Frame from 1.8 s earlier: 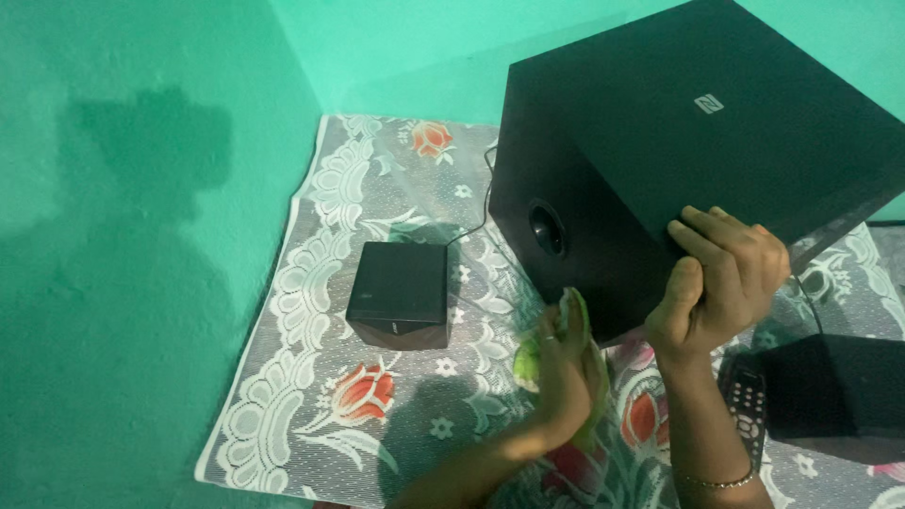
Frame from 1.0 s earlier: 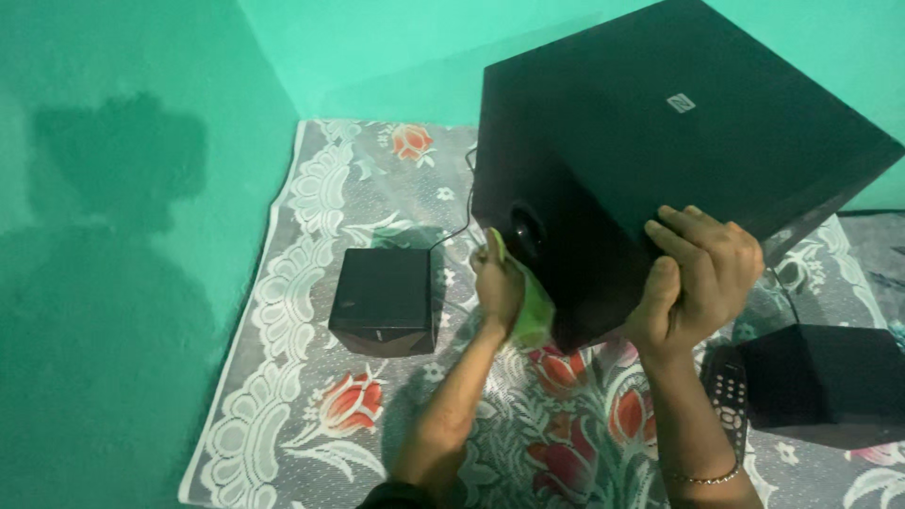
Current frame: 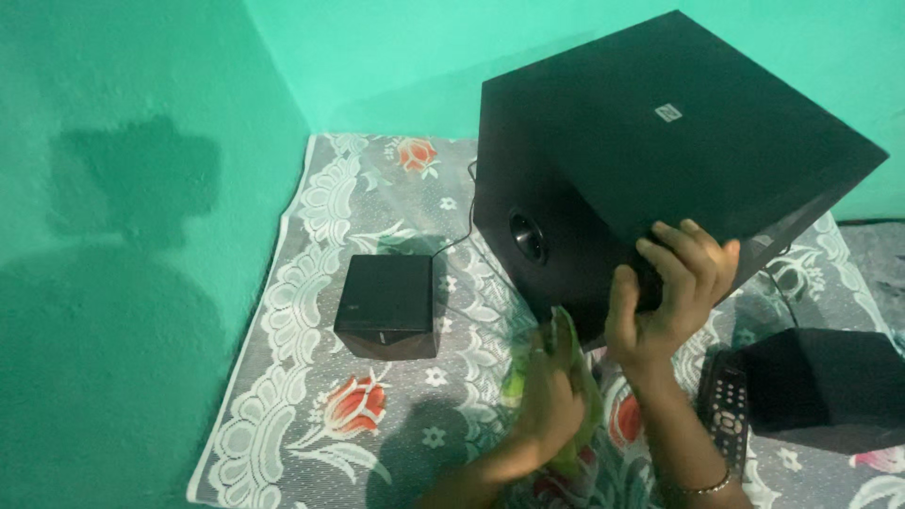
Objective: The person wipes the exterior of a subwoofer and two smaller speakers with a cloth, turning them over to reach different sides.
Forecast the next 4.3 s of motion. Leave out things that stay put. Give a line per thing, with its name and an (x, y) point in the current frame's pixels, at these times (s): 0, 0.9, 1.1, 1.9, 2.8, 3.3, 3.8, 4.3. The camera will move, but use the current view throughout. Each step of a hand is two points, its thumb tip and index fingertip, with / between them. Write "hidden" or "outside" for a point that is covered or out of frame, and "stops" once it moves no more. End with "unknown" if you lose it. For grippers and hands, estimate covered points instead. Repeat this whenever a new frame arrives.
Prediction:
large black subwoofer: (643, 173) (661, 189) (661, 189) (647, 193) (641, 196) (632, 204) (624, 198) (635, 199)
green and white cloth: (566, 389) (676, 385) (740, 387) (773, 293) (706, 340) (692, 363) (667, 359) (701, 372)
left hand: (582, 359)/(557, 312) (710, 410)/(728, 339) (769, 409)/(784, 358) (686, 291)/(569, 220) (543, 248)/(484, 173) (514, 245)/(472, 172) (513, 222)/(471, 169) (514, 215)/(442, 174)
right hand: (633, 270)/(643, 245) (656, 444)/(729, 363) (728, 371)/(793, 347) (827, 246)/(796, 203) (773, 312)/(767, 280) (756, 344)/(746, 312) (718, 340)/(723, 321) (754, 353)/(753, 316)

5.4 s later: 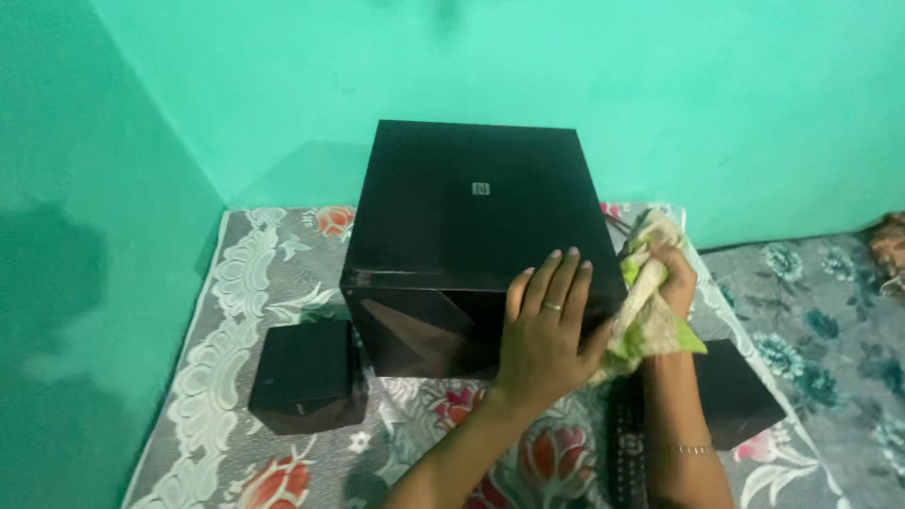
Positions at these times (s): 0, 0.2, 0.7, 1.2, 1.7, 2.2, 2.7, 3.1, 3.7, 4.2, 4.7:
large black subwoofer: (481, 247) (484, 240) (495, 240) (493, 240) (501, 242) (529, 236) (542, 252) (558, 267) (558, 262) (567, 257) (567, 259)
green and white cloth: (646, 300) (638, 235) (626, 207) (625, 230) (632, 236) (655, 193) (647, 193) (649, 195) (636, 217) (628, 150) (616, 154)
left hand: (614, 320)/(588, 264) (640, 313)/(609, 263) (644, 329)/(619, 278) (651, 294)/(634, 263) (656, 298)/(641, 271) (671, 283)/(646, 256) (568, 232)/(531, 209) (552, 234)/(508, 203) (530, 238)/(493, 201) (543, 241)/(503, 201) (551, 242)/(508, 205)
right hand: (661, 245)/(650, 238) (643, 187)/(630, 178) (599, 154)/(583, 156) (590, 182)/(573, 179) (593, 182)/(577, 178) (631, 141)/(625, 144) (620, 123)/(627, 129) (624, 123)/(626, 134) (635, 148)/(633, 130) (615, 95)/(611, 83) (607, 91)/(588, 81)

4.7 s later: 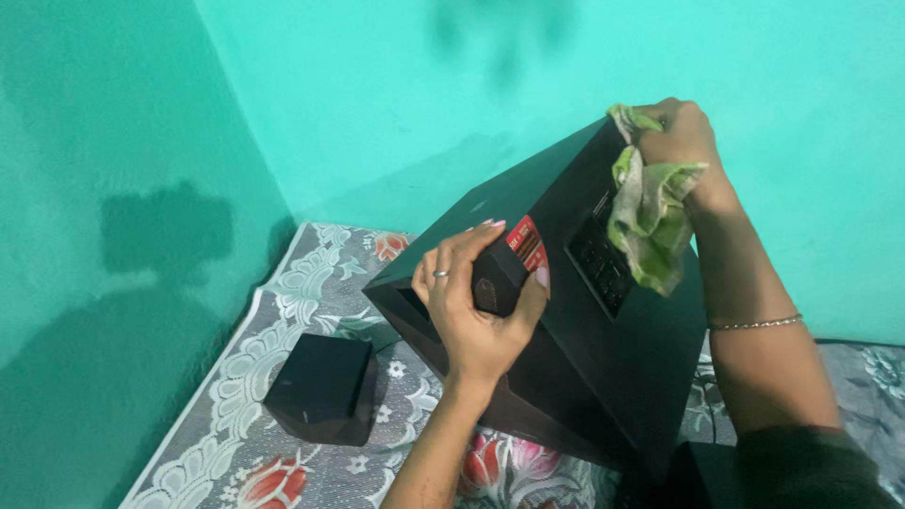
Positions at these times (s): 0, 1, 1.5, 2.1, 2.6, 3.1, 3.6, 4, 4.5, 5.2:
green and white cloth: (648, 202) (621, 288) (610, 338) (686, 254) (658, 253) (642, 292) (616, 347) (632, 391) (660, 269) (642, 278)
left hand: (541, 274)/(500, 231) (544, 275)/(506, 230) (545, 278)/(506, 230) (583, 303)/(545, 249) (559, 287)/(519, 238) (544, 278)/(505, 232) (531, 271)/(493, 230) (521, 266)/(480, 229) (529, 277)/(487, 232) (529, 277)/(488, 232)
right hand: (644, 138)/(626, 126) (574, 187)/(564, 182) (570, 266)/(538, 229) (702, 179)/(682, 155) (657, 175)/(643, 155) (595, 195)/(592, 200) (585, 269)/(544, 228) (588, 339)/(534, 311) (673, 182)/(649, 167) (613, 201)/(591, 172)

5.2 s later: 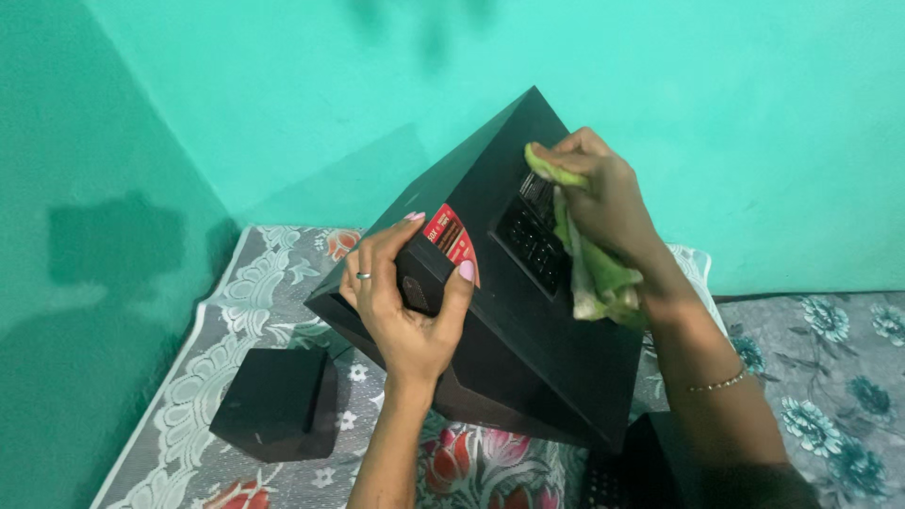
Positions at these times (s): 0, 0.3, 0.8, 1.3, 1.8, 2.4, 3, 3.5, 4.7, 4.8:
large black subwoofer: (495, 276) (493, 278) (493, 275) (497, 269) (496, 270) (503, 270) (506, 264) (507, 271) (509, 262) (507, 262)
green and white cloth: (591, 254) (597, 275) (615, 237) (614, 270) (616, 301) (632, 264) (629, 289) (630, 336) (637, 322) (635, 329)
left hand: (469, 267)/(421, 223) (464, 267)/(418, 227) (461, 265)/(411, 227) (460, 262)/(414, 220) (459, 258)/(412, 221) (463, 263)/(413, 221) (462, 261)/(411, 222) (453, 261)/(405, 223) (462, 253)/(412, 218) (457, 252)/(410, 218)
right hand: (557, 178)/(531, 150) (561, 216)/(524, 194) (603, 160)/(597, 138) (575, 195)/(559, 182) (585, 241)/(550, 218) (626, 183)/(614, 172) (618, 227)/(585, 189) (611, 280)/(570, 240) (627, 271)/(590, 222) (622, 279)/(586, 228)

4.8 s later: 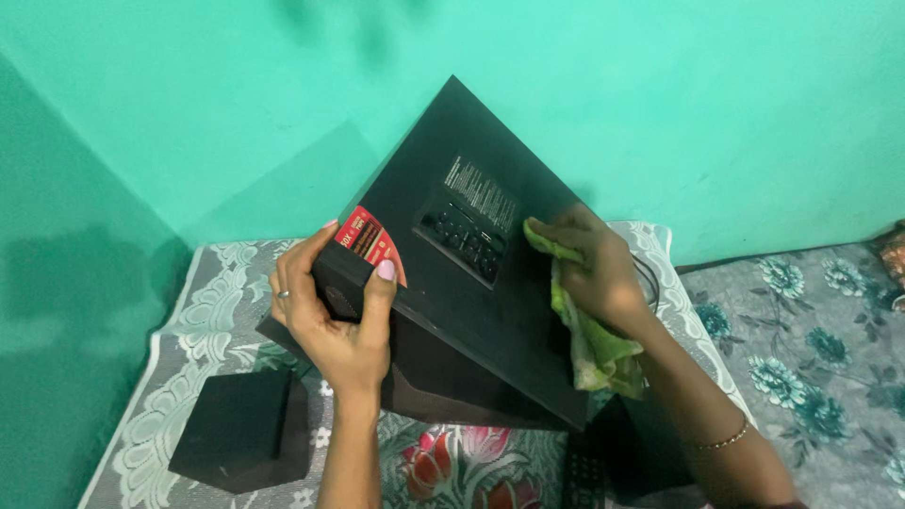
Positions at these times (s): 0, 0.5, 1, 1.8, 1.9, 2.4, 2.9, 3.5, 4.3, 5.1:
large black subwoofer: (444, 269) (440, 273) (442, 278) (445, 264) (445, 265) (442, 277) (441, 285) (454, 273) (446, 266) (435, 289)
green and white cloth: (588, 318) (578, 372) (587, 434) (604, 278) (604, 285) (603, 356) (598, 457) (621, 283) (600, 373) (578, 379)
left hand: (390, 263)/(337, 233) (388, 265)/(331, 233) (383, 269)/(329, 236) (392, 264)/(338, 232) (389, 263)/(336, 234) (377, 268)/(324, 239) (372, 274)/(317, 244) (368, 272)/(315, 240) (360, 265)/(310, 240) (380, 273)/(322, 241)
right hand: (572, 269)/(532, 222) (557, 308)/(509, 270) (552, 384)/(492, 366) (590, 213)/(569, 184) (592, 228)/(565, 195) (590, 305)/(544, 266) (581, 408)/(532, 379) (620, 231)/(598, 202) (611, 329)/(575, 285) (544, 311)/(529, 246)

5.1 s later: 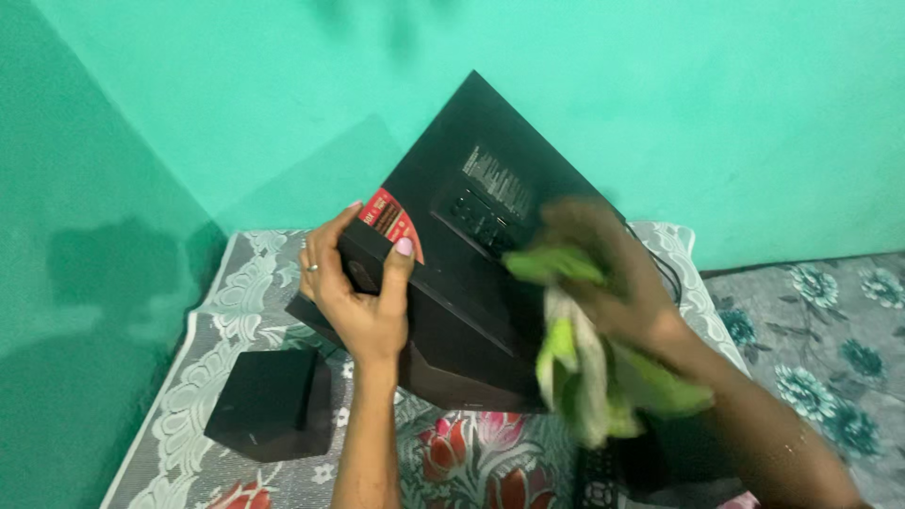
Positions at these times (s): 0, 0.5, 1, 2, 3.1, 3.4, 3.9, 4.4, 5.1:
green and white cloth: (591, 351) (520, 274) (537, 241) (576, 274) (544, 332) (535, 302) (556, 304) (580, 321) (568, 333)
right hand: (562, 286)/(549, 224) (485, 215)/(438, 215) (515, 180)/(478, 185) (556, 214)/(509, 212) (520, 264)/(478, 246) (508, 231)/(475, 204) (548, 245)/(505, 217) (586, 266)/(536, 238) (558, 283)/(511, 257)

